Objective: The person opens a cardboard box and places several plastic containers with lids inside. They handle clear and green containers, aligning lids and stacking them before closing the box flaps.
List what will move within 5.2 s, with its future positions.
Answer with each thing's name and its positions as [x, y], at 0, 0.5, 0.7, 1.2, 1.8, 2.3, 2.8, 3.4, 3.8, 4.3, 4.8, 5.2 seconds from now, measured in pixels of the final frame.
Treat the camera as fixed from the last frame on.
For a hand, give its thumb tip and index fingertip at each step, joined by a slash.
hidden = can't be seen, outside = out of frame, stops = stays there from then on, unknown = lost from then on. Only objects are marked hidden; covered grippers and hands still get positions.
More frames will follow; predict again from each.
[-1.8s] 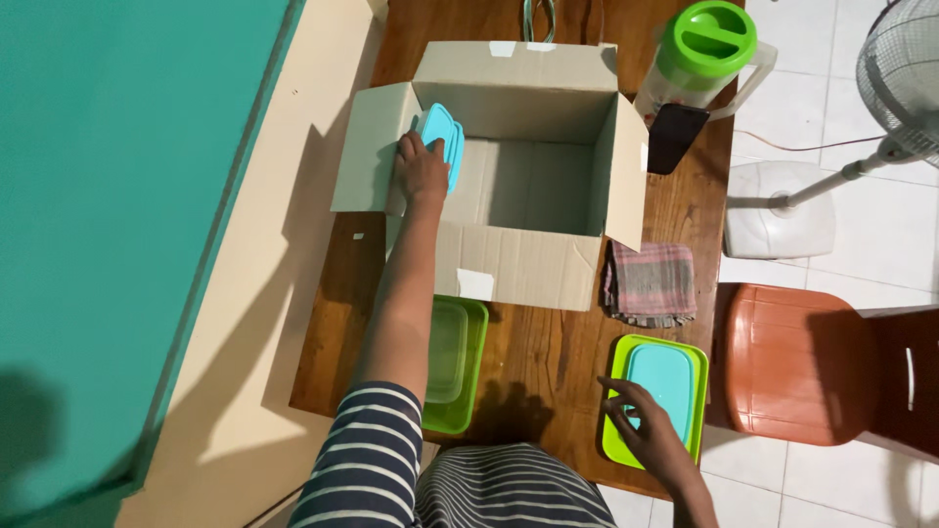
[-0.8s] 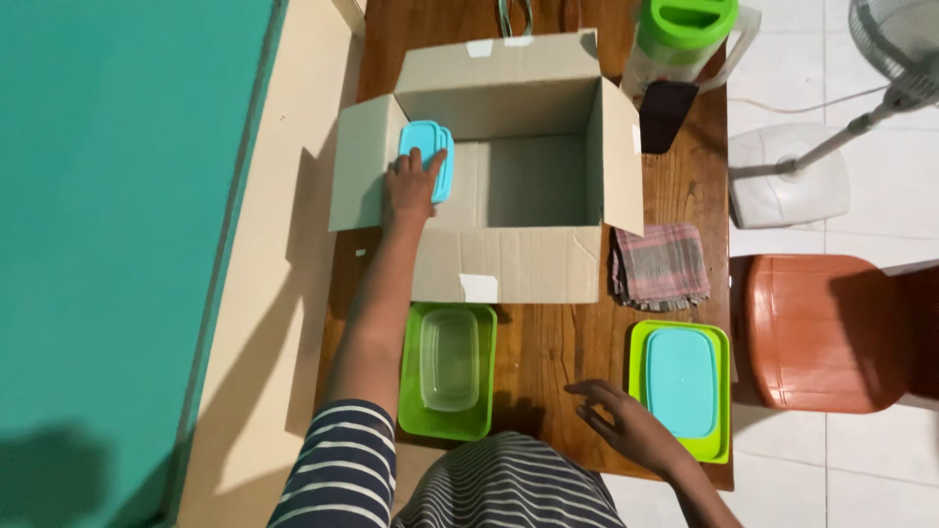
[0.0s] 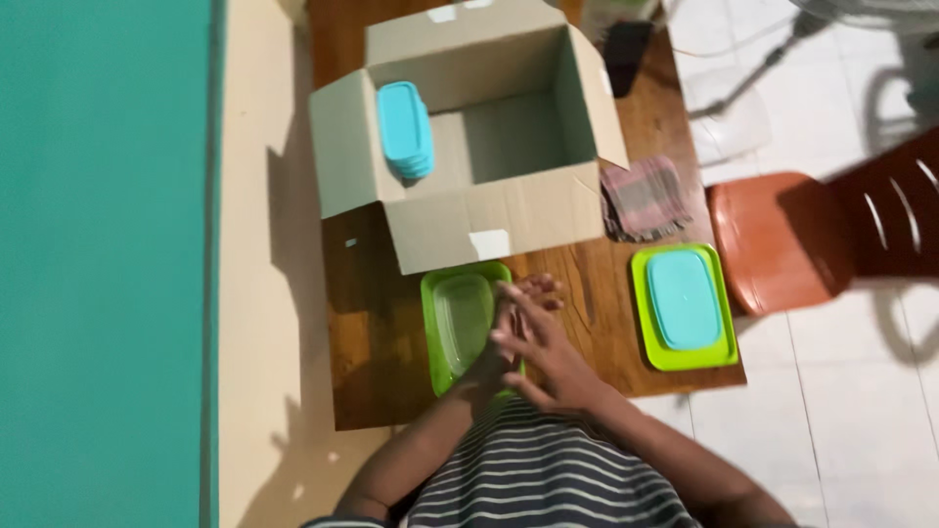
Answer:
clear plastic container: [465, 323] [465, 323] [465, 323] [465, 323] [465, 323] [465, 323] [443, 314] [501, 282] [562, 301] [542, 312] [519, 298] [559, 290]
large turquoise lid: [684, 299] [684, 299] [684, 299] [684, 299] [684, 299] [684, 299] [684, 299] [684, 299] [684, 299] [684, 299] [684, 299] [676, 266]
left hand: [503, 300]/[537, 284] [559, 365]/[580, 337] [586, 406]/[605, 406] [542, 371]/[549, 358] [668, 306]/[672, 290] [523, 288]/[520, 276] [469, 332]/[449, 300] [477, 321]/[472, 289] [507, 308]/[525, 286] [559, 367]/[513, 286] [519, 325]/[512, 288] [537, 303]/[537, 280]
right hand: [509, 374]/[497, 336] [559, 359]/[566, 314] [591, 335]/[589, 325] [628, 350]/[624, 330] [684, 337]/[673, 316] [705, 321]/[692, 301] [669, 320]/[658, 303] [619, 354]/[608, 337] [595, 355]/[598, 312] [542, 381]/[554, 345] [637, 303]/[641, 279] [639, 309]/[666, 272]

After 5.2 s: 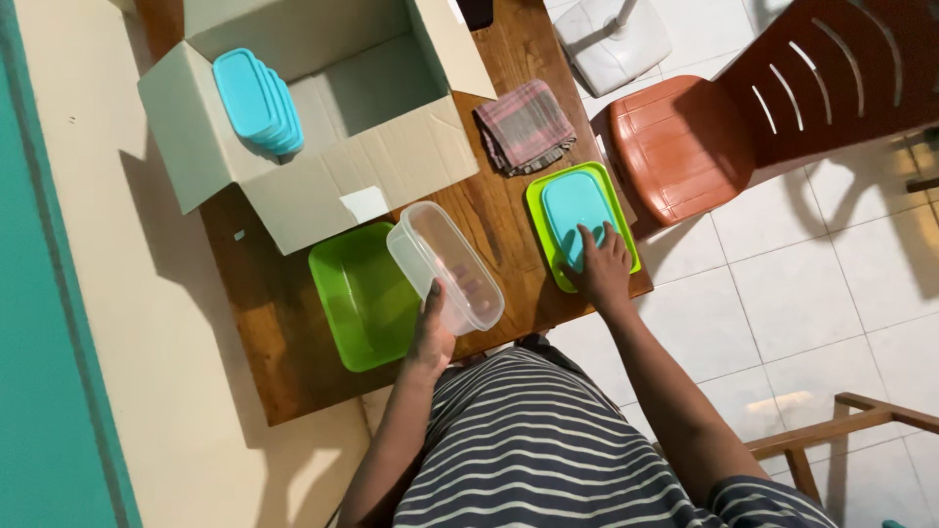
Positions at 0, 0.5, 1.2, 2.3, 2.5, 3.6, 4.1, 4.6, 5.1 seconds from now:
clear plastic container: [446, 268] [509, 235] [515, 216] [407, 317] [428, 317] [618, 211] [611, 197] [580, 214] [556, 255]
large turquoise lid: [581, 219] [579, 221] [604, 198] [482, 317] [494, 311] [634, 209] [626, 190] [588, 202] [538, 232]
left hand: [434, 284]/[444, 260] [501, 251]/[496, 228] [519, 249]/[503, 205] [439, 364]/[412, 283] [459, 354]/[426, 282] [638, 241]/[601, 203] [631, 230]/[580, 202] [579, 233]/[577, 215] [580, 281]/[548, 218]
right hand: [562, 267]/[580, 225] [571, 272]/[580, 232] [616, 213]/[599, 201] [500, 378]/[502, 287] [504, 367]/[513, 280] [643, 253]/[618, 208] [645, 242]/[616, 193] [607, 276]/[632, 225] [578, 280]/[571, 214]

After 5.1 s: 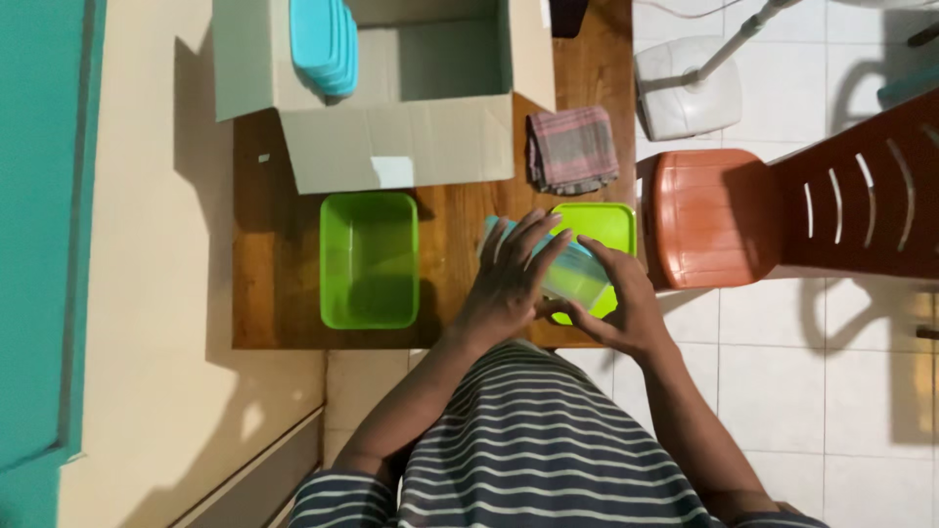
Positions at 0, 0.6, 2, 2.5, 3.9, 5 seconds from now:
clear plastic container: [558, 271] [490, 293] [614, 256] [581, 258] [498, 288] [623, 272]
large turquoise lid: [549, 243] [489, 273] [621, 241] [582, 246] [501, 276] [629, 238]
left hand: [573, 306]/[564, 233] [502, 325]/[495, 246] [618, 288]/[579, 199] [586, 282]/[566, 218] [498, 313]/[497, 250] [611, 298]/[617, 250]
right hand: [572, 304]/[588, 238] [493, 321]/[525, 257] [627, 304]/[662, 245] [582, 287]/[600, 214] [505, 298]/[519, 259] [681, 258]/[641, 245]

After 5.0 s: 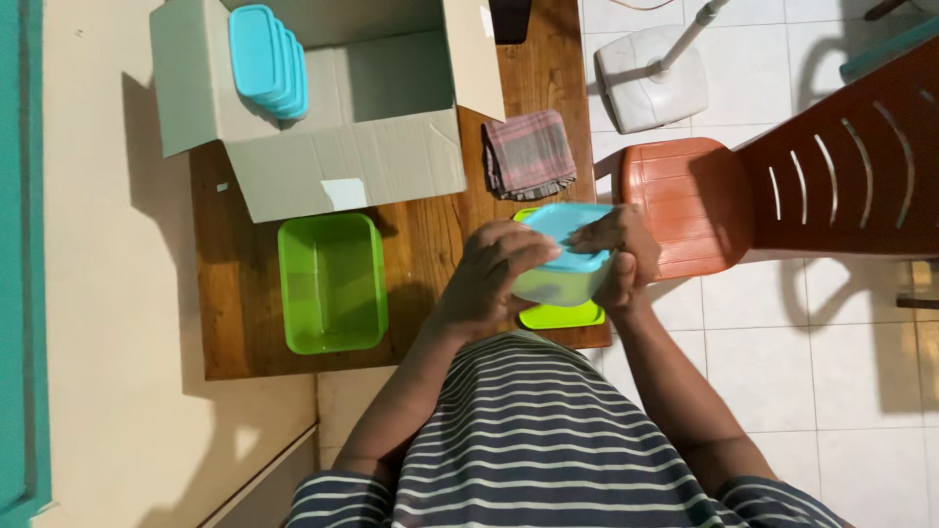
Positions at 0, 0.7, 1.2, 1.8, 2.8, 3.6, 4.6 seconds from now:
clear plastic container: [562, 273] [493, 236] [438, 281] [458, 273] [548, 250] [511, 226] [389, 256]
large turquoise lid: [565, 238] [493, 231] [439, 278] [454, 294] [549, 269] [510, 256] [390, 274]
left hand: [556, 299]/[552, 252] [462, 335]/[447, 256] [429, 278]/[427, 233] [454, 313]/[454, 245] [522, 229]/[533, 222] [464, 244]/[466, 198] [403, 277]/[393, 272]
right hand: [614, 256]/[580, 244] [498, 257]/[535, 208] [473, 277]/[500, 240] [468, 298]/[491, 252] [570, 282]/[568, 218] [591, 222]/[565, 188] [399, 358]/[428, 263]

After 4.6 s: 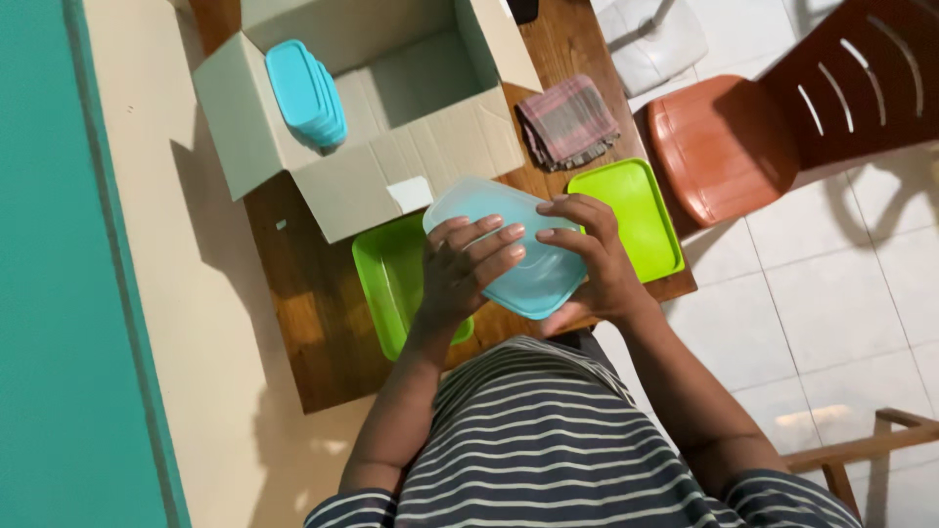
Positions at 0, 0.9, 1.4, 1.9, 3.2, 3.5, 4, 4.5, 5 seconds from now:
clear plastic container: [506, 242] [541, 222] [602, 203] [628, 193] [542, 215] [551, 235] [553, 221] [577, 215] [610, 181]
large turquoise lid: [511, 258] [543, 249] [598, 222] [627, 202] [542, 211] [551, 232] [558, 248] [584, 242] [611, 201]
left hand: [515, 262]/[515, 255] [469, 237]/[483, 187] [554, 213]/[565, 169] [571, 211]/[552, 156] [554, 245]/[583, 210] [518, 238]/[469, 177] [484, 235]/[487, 194] [598, 212]/[571, 178] [609, 178]/[576, 143]
right hand: [538, 334]/[551, 236] [618, 254]/[590, 201] [620, 263]/[641, 208] [658, 259]/[697, 162] [618, 218]/[611, 175] [609, 230]/[610, 185] [651, 210]/[615, 199] [600, 185]/[590, 182] [689, 125]/[651, 147]

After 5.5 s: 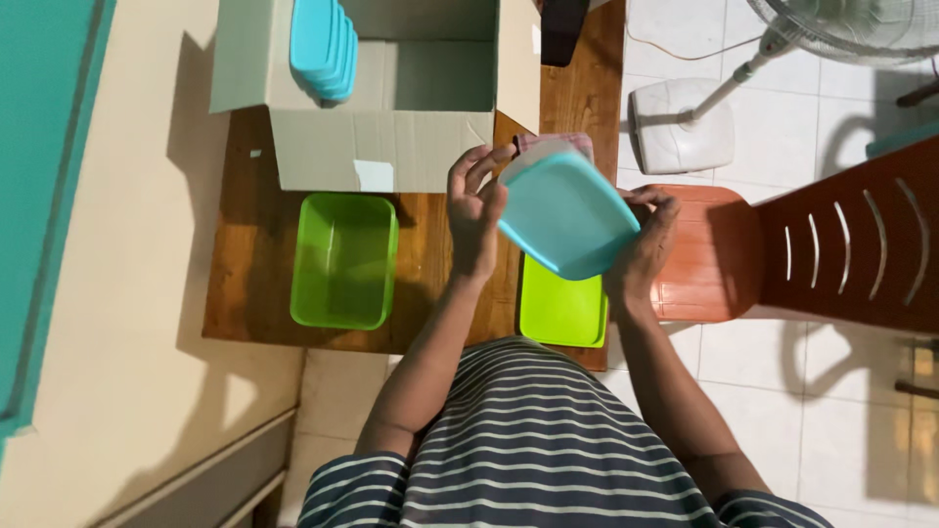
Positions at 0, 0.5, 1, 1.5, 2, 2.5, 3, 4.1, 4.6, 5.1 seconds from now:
clear plastic container: [560, 198] [574, 235] [579, 237] [570, 227] [541, 224] [534, 218] [479, 250] [505, 288] [418, 149] [394, 64]
large turquoise lid: [566, 216] [573, 257] [582, 257] [566, 245] [541, 224] [534, 215] [479, 247] [502, 285] [419, 145] [404, 59]
left hand: [525, 205]/[497, 152] [573, 260]/[539, 184] [559, 232]/[542, 198] [512, 204]/[509, 180] [535, 216]/[531, 209] [538, 257]/[528, 262] [483, 266]/[469, 268] [459, 283]/[458, 269] [377, 191]/[367, 170] [376, 140]/[350, 99]
right hand: [670, 207]/[632, 203] [611, 218]/[608, 196] [626, 221]/[614, 203] [644, 238]/[619, 219] [612, 251]/[599, 226] [590, 243]/[582, 228] [600, 294]/[591, 286] [555, 278]/[557, 252] [468, 116]/[477, 89] [445, 68]/[453, 57]

